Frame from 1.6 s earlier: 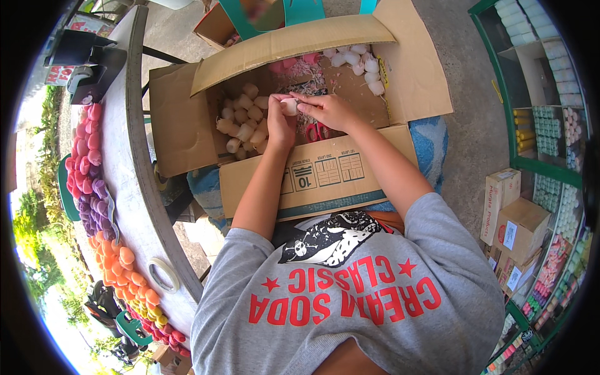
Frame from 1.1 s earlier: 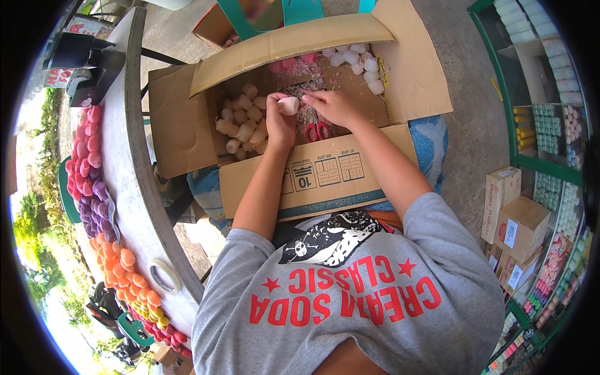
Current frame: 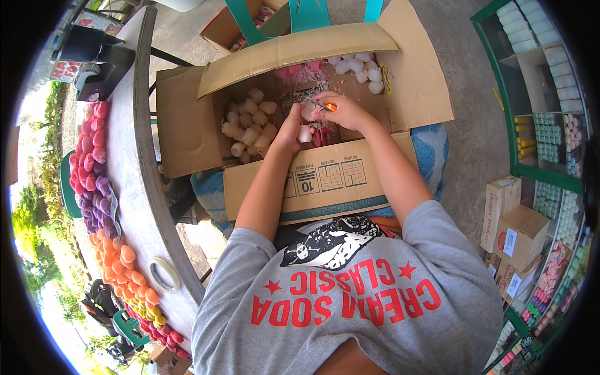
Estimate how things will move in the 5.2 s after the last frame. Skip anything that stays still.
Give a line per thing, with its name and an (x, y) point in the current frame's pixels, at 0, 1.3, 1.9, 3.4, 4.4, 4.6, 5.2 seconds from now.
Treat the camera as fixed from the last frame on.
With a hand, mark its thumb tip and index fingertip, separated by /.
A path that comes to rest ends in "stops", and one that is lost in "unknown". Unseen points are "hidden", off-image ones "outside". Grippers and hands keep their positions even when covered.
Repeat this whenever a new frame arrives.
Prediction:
orange-handled knife: (327, 107) (340, 113) (353, 108) (326, 112) (382, 73) (364, 87) (326, 114)
small white candle: (305, 134) hidden (293, 125) (298, 128) (262, 143) hidden hidden
small white candle: (310, 112) (298, 108) (289, 108) (300, 107) hidden hidden hidden
small white candle: (376, 87) (376, 87) (376, 87) (376, 87) (363, 93) (361, 94) (296, 112)
left hand: (302, 102)/(315, 110) (287, 99)/(300, 105) (275, 104)/(287, 100) (290, 101)/(302, 103) (263, 148)/(256, 134) (285, 132)/(278, 122) (292, 101)/(299, 110)
right hand: (314, 115)/(314, 104) (329, 106)/(329, 107) (332, 105)/(340, 94) (318, 117)/(326, 112) (368, 93)/(376, 80) (357, 98)/(364, 83) (319, 120)/(324, 113)

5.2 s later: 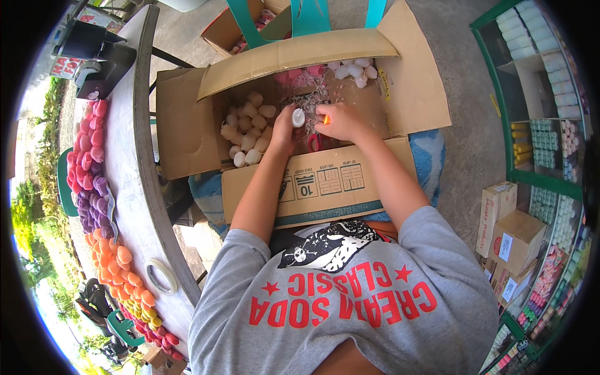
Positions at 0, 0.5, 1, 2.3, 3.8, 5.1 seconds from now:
orange-handled knife: (325, 119) (337, 124) (359, 94) (324, 113) (323, 111) (368, 93)
small white candle: (298, 117) (304, 124) (250, 122) hidden hidden hidden
small white candle: (361, 82) (361, 82) hidden (292, 113) hidden hidden
small white candle: hidden hidden hidden (357, 92) (305, 109) hidden
left hand: (291, 105)/(298, 115) (295, 108)/(300, 115) (235, 124)/(250, 113) (280, 101)/(295, 108) (285, 106)/(300, 109) (236, 124)/(252, 110)
right hand: (318, 125)/(323, 118) (317, 130)/(320, 128) (347, 90)/(355, 77) (312, 115)/(321, 107) (309, 119)/(308, 96) (343, 88)/(344, 66)

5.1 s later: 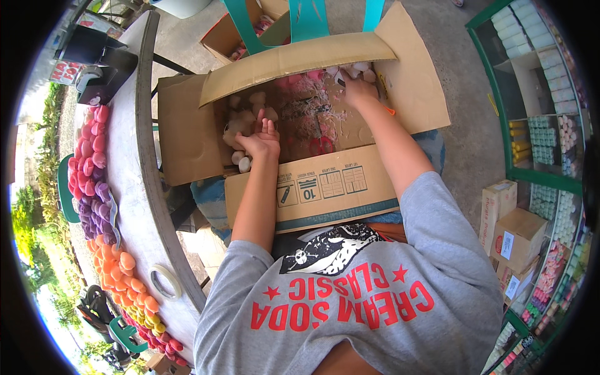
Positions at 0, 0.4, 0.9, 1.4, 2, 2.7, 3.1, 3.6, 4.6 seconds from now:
orange-handled knife: (367, 97) (349, 116) (336, 130) (357, 114) (321, 119) (336, 126) stops
small white candle: hidden (315, 114) (301, 127) (299, 129) (300, 117) (300, 124) (298, 122) (297, 121) (292, 124)
left hand: (237, 129)/(253, 116) (292, 115)/(302, 117) (293, 116)/(301, 124) (291, 117)/(301, 125) (292, 113)/(301, 121) (290, 117)/(296, 126) (286, 114)/(293, 123) (286, 112)/(296, 117) (280, 112)/(292, 123)
right hand: (342, 93)/(344, 71) (318, 122)/(319, 102) (311, 137)/(310, 117) (337, 105)/(344, 93) (306, 122)/(310, 111) (301, 130)/(303, 114) (300, 129)/(299, 114) (301, 127)/(297, 110) (299, 137)/(291, 113)

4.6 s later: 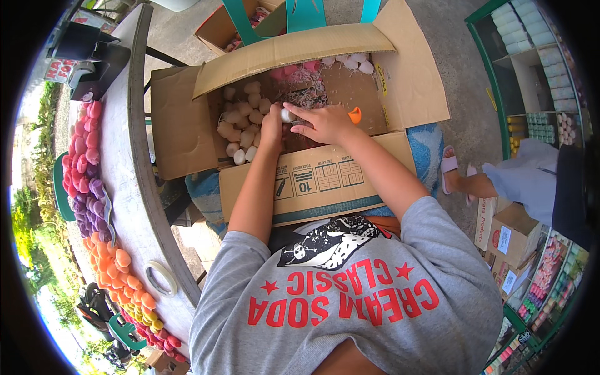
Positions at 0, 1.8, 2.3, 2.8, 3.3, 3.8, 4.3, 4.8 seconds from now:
orange-handled knife: (333, 118) hidden hidden (367, 85) (365, 80) (378, 82) (378, 96) (372, 105)
small white candle: hidden (337, 75) (303, 89) stops
small white candle: hidden hidden hidden hidden hidden hidden (352, 62) (344, 81)
left hand: (276, 103)/(287, 114) (242, 116)/(261, 106) (246, 110)/(260, 101) (251, 109)/(264, 99) (251, 107)/(264, 98) (259, 106)/(272, 98) (273, 103)/(284, 99) (290, 109)/(292, 107)
right hand: (295, 128)/(287, 104) (348, 85)/(343, 72) (339, 57)/(335, 38) (346, 74)/(335, 57) (348, 62)/(337, 46) (361, 71)/(344, 62) (366, 84)/(356, 83) (349, 86)/(342, 77)

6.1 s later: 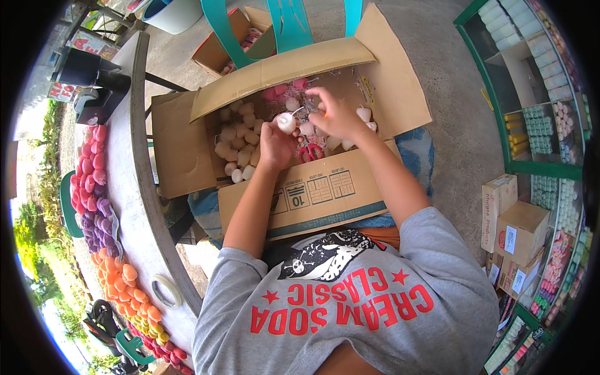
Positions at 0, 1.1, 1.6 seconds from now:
orange-handled knife: (317, 111) (328, 135) (323, 139)
small white candle: (286, 122) (281, 134) (284, 138)
left hand: (273, 118)/(292, 115) (274, 126)/(284, 126) (275, 126)/(285, 131)
right hand: (315, 116)/(313, 92) (303, 138)/(300, 111) (301, 139)/(296, 114)

